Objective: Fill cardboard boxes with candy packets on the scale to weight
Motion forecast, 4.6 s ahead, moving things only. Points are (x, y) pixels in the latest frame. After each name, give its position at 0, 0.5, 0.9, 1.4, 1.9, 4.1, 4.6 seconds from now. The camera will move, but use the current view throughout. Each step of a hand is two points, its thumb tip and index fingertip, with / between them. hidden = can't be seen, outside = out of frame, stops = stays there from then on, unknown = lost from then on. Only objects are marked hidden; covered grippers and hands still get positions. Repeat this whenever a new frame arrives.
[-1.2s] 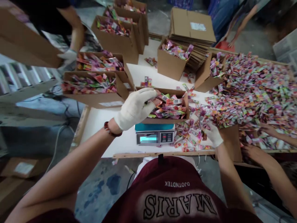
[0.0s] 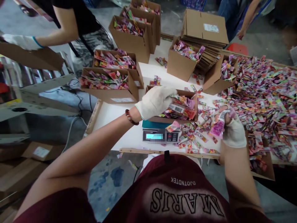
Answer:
open cardboard box of candy packets: (172, 106) (172, 106) (172, 106) (172, 106) (172, 106) (109, 87) (113, 86)
small bunch of purple candy packets: (177, 105) (172, 96) (179, 88) hidden hidden hidden hidden
handful of pink and purple candy packets: (219, 125) (215, 127) (214, 127) (212, 127) hidden hidden hidden
left hand: (170, 99)/(175, 99) (169, 95)/(170, 97) (168, 92)/(169, 90) (165, 128)/(167, 126) (161, 146)/(159, 147) (114, 94)/(113, 94) (137, 98)/(136, 84)
right hand: (223, 115)/(218, 114) (220, 120)/(219, 118) (218, 123)/(223, 125) (216, 122)/(219, 127) (211, 122)/(208, 123) (198, 116)/(199, 111) unknown

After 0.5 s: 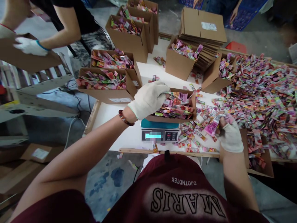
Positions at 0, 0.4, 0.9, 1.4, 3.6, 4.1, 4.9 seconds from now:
open cardboard box of candy packets: (170, 105) (170, 105) (170, 105) (170, 105) (107, 87) (110, 86) (110, 86)
small bunch of purple candy packets: (170, 95) (177, 87) hidden hidden hidden hidden hidden
left hand: (167, 94)/(169, 96) (166, 91)/(167, 88) (164, 127)/(165, 125) (161, 146)/(158, 147) (112, 93)/(111, 93) (135, 97)/(134, 83) (157, 93)/(160, 82)
right hand: (218, 119)/(218, 117) (216, 121)/(221, 123) (215, 121)/(218, 125) (210, 121)/(207, 122) (197, 115)/(197, 109) unknown

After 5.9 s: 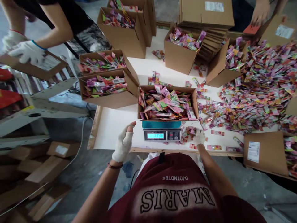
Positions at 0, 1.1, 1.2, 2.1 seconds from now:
open cardboard box of candy packets: (168, 104) (160, 112) (160, 112) (92, 117)
open cardboard box of candy packets: (268, 154) (284, 157) (285, 158) (222, 125)
left hand: (131, 127)/(135, 123) (169, 123)/(174, 120) (164, 125)/(170, 124) (96, 126)/(101, 124)

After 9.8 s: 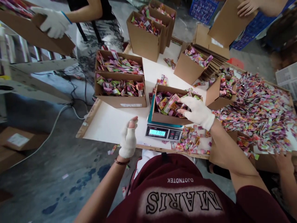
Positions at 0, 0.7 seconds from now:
left hand: (132, 122)/(137, 117) (185, 115)/(185, 108)
right hand: (179, 110)/(176, 103) (202, 107)/(198, 108)

